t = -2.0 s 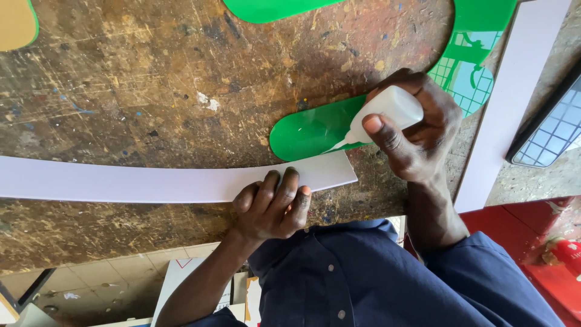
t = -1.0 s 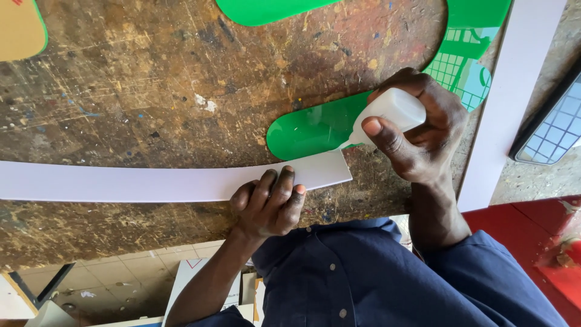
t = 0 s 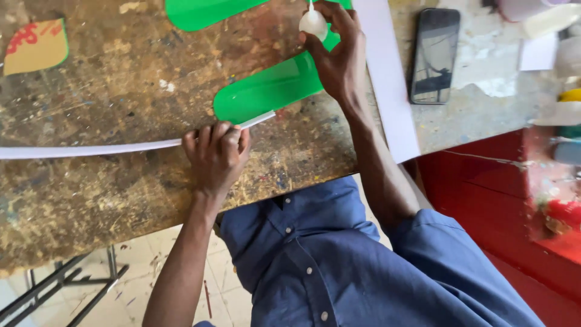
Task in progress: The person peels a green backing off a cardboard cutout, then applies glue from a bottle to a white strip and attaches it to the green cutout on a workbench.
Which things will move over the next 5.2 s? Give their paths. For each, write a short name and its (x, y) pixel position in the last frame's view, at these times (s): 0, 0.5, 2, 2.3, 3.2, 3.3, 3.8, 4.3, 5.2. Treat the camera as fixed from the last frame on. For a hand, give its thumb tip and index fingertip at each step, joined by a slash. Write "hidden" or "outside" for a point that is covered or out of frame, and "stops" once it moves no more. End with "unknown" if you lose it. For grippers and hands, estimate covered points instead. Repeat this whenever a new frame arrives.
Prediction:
white glue bottle: (313, 24) outside outside stops
long white flexible strip: (132, 147) (108, 159) (52, 176) (50, 173) (63, 125) (73, 114) (81, 104) (64, 103) (87, 162)
green letter-shaped cutout: (286, 77) (286, 77) (286, 77) (286, 77) (312, 41) (312, 39) (313, 39) (316, 37) (258, 39)
left hand: (241, 122)/(237, 133) (244, 126)/(235, 136) (242, 128)/(242, 133) (244, 130)/(244, 133) (201, 139)/(220, 132) (200, 136)/(219, 131) (198, 132)/(220, 127) (210, 129)/(228, 118) (234, 137)/(247, 124)
right hand: (305, 37)/(315, 7) (398, 5)/outside (261, 120)/(248, 126) (258, 125)/(249, 128) (252, 117)/(245, 124) (253, 116)/(246, 123) (253, 113)/(245, 122) (277, 121)/(249, 120) (272, 93)/(259, 104)

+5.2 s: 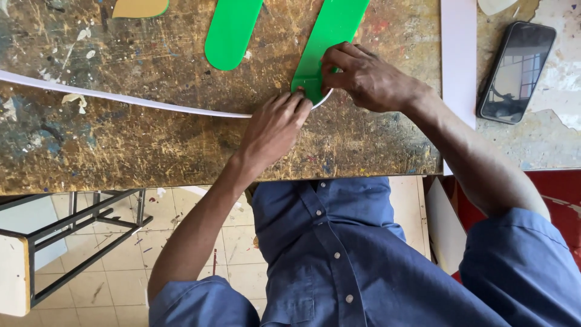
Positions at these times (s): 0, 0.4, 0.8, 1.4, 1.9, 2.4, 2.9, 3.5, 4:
long white flexible strip: (163, 106) (172, 93) (175, 55) (178, 52) stops
green letter-shaped cutout: (338, 23) (337, 24) (337, 24) (342, 14) (342, 14) (342, 15) (343, 12) (340, 17) (345, 4)
left hand: (291, 114)/(307, 103) (270, 118)/(285, 104) (287, 106)/(297, 96) (292, 102)/(297, 102) (300, 107)/(304, 101) (299, 105)/(305, 99) (310, 107)/(312, 102) (310, 111)/(314, 108) (310, 113)/(316, 105)

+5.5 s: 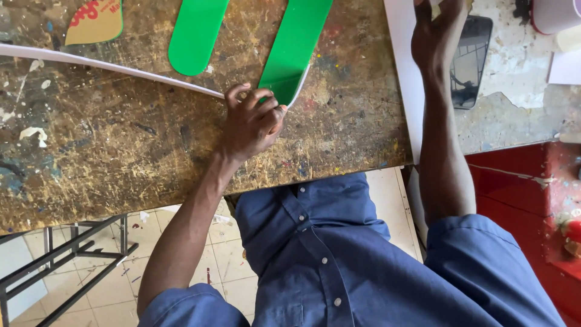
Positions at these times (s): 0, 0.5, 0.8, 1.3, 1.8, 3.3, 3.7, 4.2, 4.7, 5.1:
white glue bottle: (438, 5) (295, 19) (292, 39) (292, 41) (293, 42) (298, 47) (300, 49) (304, 42) (310, 28) (321, 11)
long white flexible strip: (150, 76) (166, 78) (175, 93) (174, 95) (176, 96) (195, 104) (197, 101) (198, 102) (198, 102) (194, 96)
green letter-shaped cutout: (301, 27) (289, 50) (289, 62) (292, 69) (290, 69) outside outside outside outside outside
left hand: (283, 111)/(278, 117) (282, 115)/(287, 111) (291, 129)/(295, 122) (290, 131)/(295, 126) (295, 132)/(297, 128) (302, 131)/(297, 124) (303, 133)/(298, 126) (304, 135)/(299, 128) (305, 131)/(299, 126) (301, 130)/(300, 124)
right hand: outside (310, 27)/(301, 15) (297, 43)/(289, 14) (306, 44)/(291, 28) (307, 45)/(306, 40) (290, 60)/(299, 57) (291, 63)/(299, 61) (294, 60)/(299, 55) (301, 49)/(309, 46) (318, 21)/(310, 19)

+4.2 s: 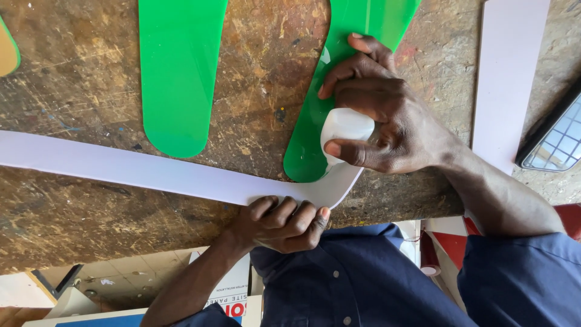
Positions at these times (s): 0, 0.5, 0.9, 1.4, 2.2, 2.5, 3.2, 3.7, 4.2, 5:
white glue bottle: (346, 133) (362, 120) (393, 100) (350, 121) (382, 125) (457, 127) outside outside outside hidden
long white flexible strip: (177, 175) (177, 177) (169, 177) (123, 191) (86, 218) (102, 191) (88, 208) (125, 218) (142, 249) (172, 200)
green letter-shaped cutout: (356, 27) (351, 37) (375, 185) (380, 324) outside outside (358, 172) (365, 162) (425, 315) (378, 276)
left hand: (326, 214)/(321, 216) (328, 211)/(321, 216) (322, 204)/(323, 209) (281, 201)/(312, 190) (282, 185)/(300, 175) (279, 178)/(298, 172) (292, 180)/(308, 168) (319, 179)/(338, 169) (302, 200)/(314, 187) (296, 176)/(321, 165)
right hand: (325, 151)/(331, 119) (339, 133)/(351, 112) (378, 95)/(360, 59) (330, 116)/(326, 81) (358, 110)/(372, 77) outside (321, 104)/(311, 39) (369, 207)/(356, 172) (374, 229)/(362, 199) (367, 225)/(359, 188)

